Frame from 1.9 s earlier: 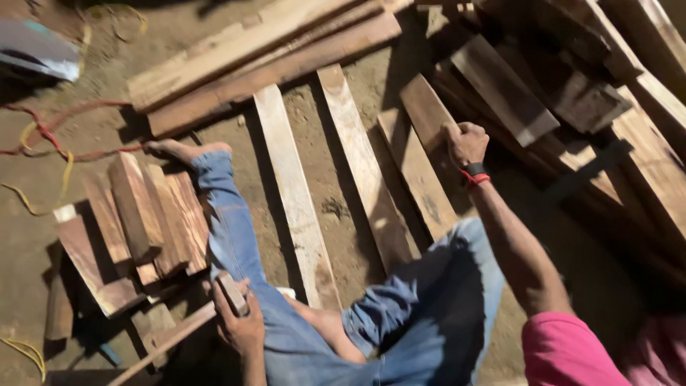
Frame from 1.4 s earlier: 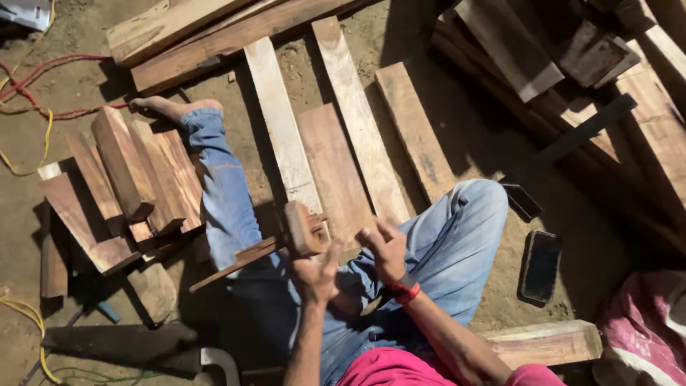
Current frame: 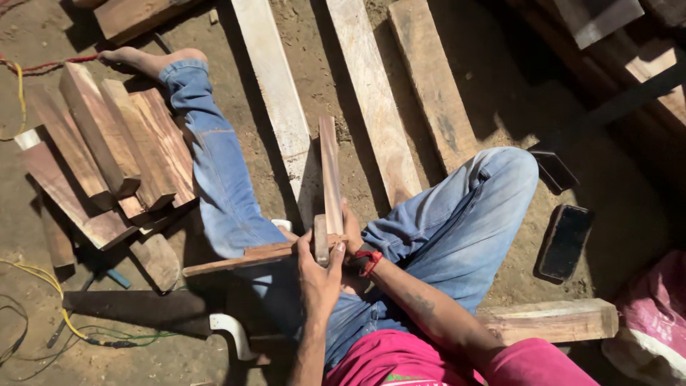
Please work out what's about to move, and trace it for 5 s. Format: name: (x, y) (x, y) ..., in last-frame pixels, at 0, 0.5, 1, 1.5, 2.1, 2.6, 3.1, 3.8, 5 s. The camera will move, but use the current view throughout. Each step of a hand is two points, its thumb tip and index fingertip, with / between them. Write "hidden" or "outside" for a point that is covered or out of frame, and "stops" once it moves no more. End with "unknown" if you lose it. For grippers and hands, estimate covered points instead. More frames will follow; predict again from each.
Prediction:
wooden marking gauge: (315, 243) (313, 192) (313, 180) (311, 185) (317, 232) (317, 241) (279, 213) (277, 207) (280, 161)
short reddish-brown wood block: (331, 184) (330, 188) (332, 187) (329, 179) (332, 181) (331, 183) (315, 213) (313, 233) (309, 245)
left hand: (340, 244)/(314, 228) (337, 193)/(312, 173) (337, 182)/(316, 161) (335, 191)/(313, 172) (340, 238)/(317, 212) (342, 235)/(318, 210) (318, 217)/(276, 194) (300, 210)/(277, 188) (306, 167)/(283, 151)
right hand: (342, 193)/(322, 208) (339, 201)/(316, 206) (338, 199)/(318, 201) (336, 186)/(315, 191) (333, 202)/(319, 204) (320, 204)/(321, 199) (326, 228)/(302, 233) (304, 266)/(312, 224) (305, 280)/(321, 237)

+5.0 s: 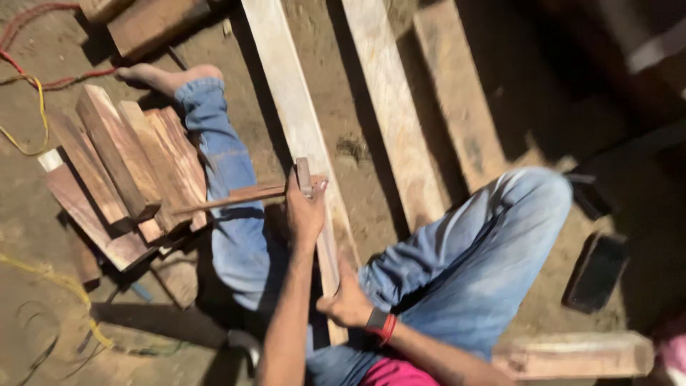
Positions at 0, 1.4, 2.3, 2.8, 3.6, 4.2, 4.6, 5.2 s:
wooden marking gauge: (298, 182) (303, 224) (292, 238) (301, 276) (313, 265) (319, 233) (332, 269) (332, 233)
short reddish-brown wood block: (327, 263) (326, 262) (332, 236) (349, 211) (374, 200) (354, 193) (351, 202) (349, 200)
left hand: (324, 189)/(301, 171) (324, 220)/(297, 195) (336, 245)/(306, 224) (348, 285)/(327, 271) (344, 267)/(309, 246) (339, 233)/(310, 227) (360, 273)/(333, 252) (358, 235)/(333, 211)
right hand: (323, 302)/(339, 253) (310, 293)/(330, 238) (328, 278)/(328, 233) (359, 224)/(333, 222) (383, 216)/(361, 219) (366, 208)/(343, 212) (362, 215)/(350, 224) (353, 219)/(339, 220)

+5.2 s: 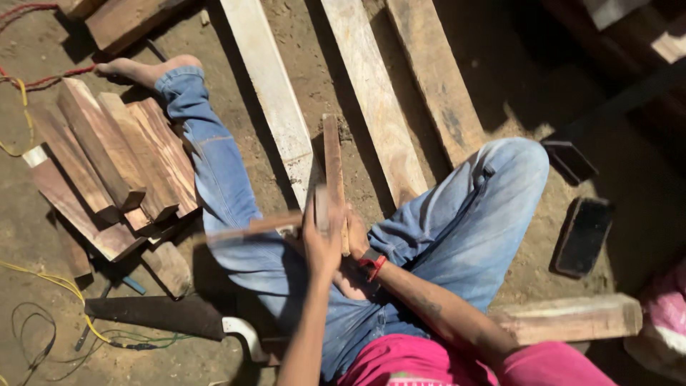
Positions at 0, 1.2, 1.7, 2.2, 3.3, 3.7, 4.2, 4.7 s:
wooden marking gauge: (316, 213) (322, 232) (322, 242) (269, 227) (289, 181) (292, 222) (279, 149) (287, 171)
short reddish-brown wood block: (336, 184) (339, 182) (339, 182) (324, 198) (322, 239) (316, 235) (317, 223) (324, 230)
left hand: (342, 214)/(317, 192) (347, 235)/(321, 211) (349, 233)/(322, 205) (311, 230)/(276, 211) (313, 181)/(285, 161) (317, 215)/(285, 190) (292, 135)/(279, 119) (309, 179)/(288, 153)
right hand: (340, 203)/(326, 205) (343, 199)/(328, 204) (341, 200)/(328, 202) (339, 215)/(319, 220) (316, 268)/(321, 230) (313, 265)/(318, 223) (319, 230)/(314, 216) (327, 240)/(312, 235)

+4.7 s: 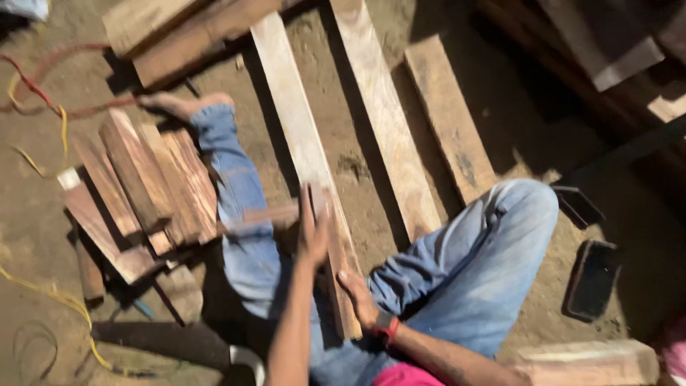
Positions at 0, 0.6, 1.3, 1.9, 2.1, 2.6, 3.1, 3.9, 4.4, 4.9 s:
wooden marking gauge: (308, 205) (314, 193) (308, 181) (312, 241) (310, 244) (305, 203) (300, 179) (287, 280) (141, 245) (233, 265)
short reddish-brown wood block: (339, 264) (340, 262) (334, 253) (332, 263) (331, 265) (333, 269) (330, 264) (322, 244) (128, 177) (128, 177)
short brown wood block: (600, 34) (600, 34) (600, 34) (600, 34) (600, 34) (600, 34) (600, 34) (600, 34) (600, 34) (567, 10)
left hand: (328, 213)/(309, 187) (328, 195)/(308, 169) (327, 181)/(307, 153) (340, 246)/(306, 218) (335, 250)/(306, 223) (329, 208)/(301, 183) (323, 174)/(298, 149) (328, 279)/(282, 262) (180, 231)/(147, 224) (262, 257)/(209, 256)
right hand: (342, 274)/(326, 268) (347, 277)/(327, 282) (340, 265)/(319, 271) (337, 274)/(331, 253) (336, 278)/(332, 255) (336, 281)/(330, 259) (335, 279)/(331, 255) (357, 262)/(323, 259) (515, 119)/(535, 99) (527, 66)/(577, 49)

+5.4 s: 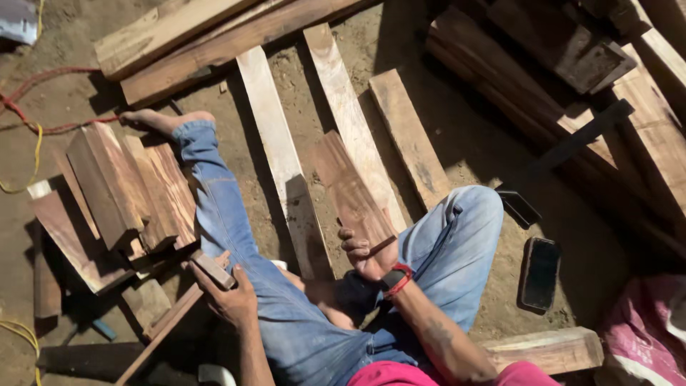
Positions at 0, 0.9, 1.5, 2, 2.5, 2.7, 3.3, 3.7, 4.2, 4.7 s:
wooden marking gauge: (212, 273) (223, 275) (311, 284) (313, 280) (306, 228) (310, 230) (314, 280) (313, 256) (277, 285) (280, 270)
short brown wood block: (352, 193) (337, 221) (331, 221) (331, 223) (332, 220) (333, 218) (332, 219) (333, 219) (329, 244) (315, 257)
left hand: (236, 266)/(189, 263) (248, 267)/(205, 262) (335, 290)/(310, 273) (337, 270)/(314, 249) (330, 232)/(317, 220) (331, 235)/(306, 212) (339, 289)/(313, 267) (337, 256)/(318, 238) (308, 281)/(285, 266) (314, 271)/(288, 261)
right hand: (384, 209)/(347, 218) (355, 239)/(332, 254) (335, 246)/(318, 258) (315, 262)/(315, 267) (333, 238)/(313, 243) (330, 235)/(312, 237) (327, 250)/(313, 260) (326, 250)/(310, 246) (331, 252)/(315, 263) (330, 263)/(309, 266)

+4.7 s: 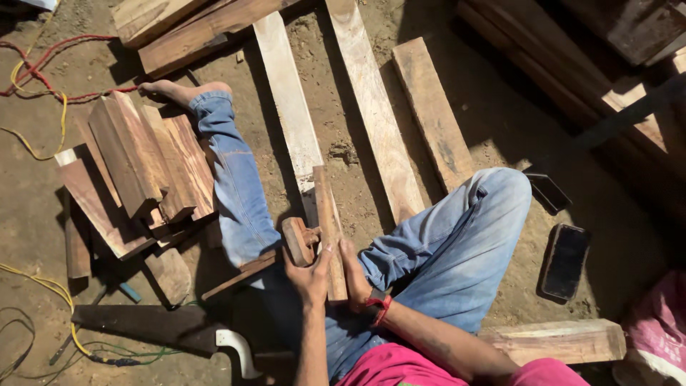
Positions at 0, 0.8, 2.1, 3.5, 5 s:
wooden marking gauge: (295, 244) (295, 244) (296, 183) (299, 186) (297, 189)
short brown wood block: (329, 234) (319, 264) (320, 258) (323, 264) (319, 257)
left hand: (328, 247)/(302, 236) (320, 246)/(298, 230) (318, 181)/(293, 163) (313, 195)/(295, 172) (316, 195)/(293, 176)
right hand: (344, 240)/(323, 242) (326, 308)/(330, 255) (314, 306)/(330, 251) (314, 312)/(327, 253) (308, 304)/(323, 243)

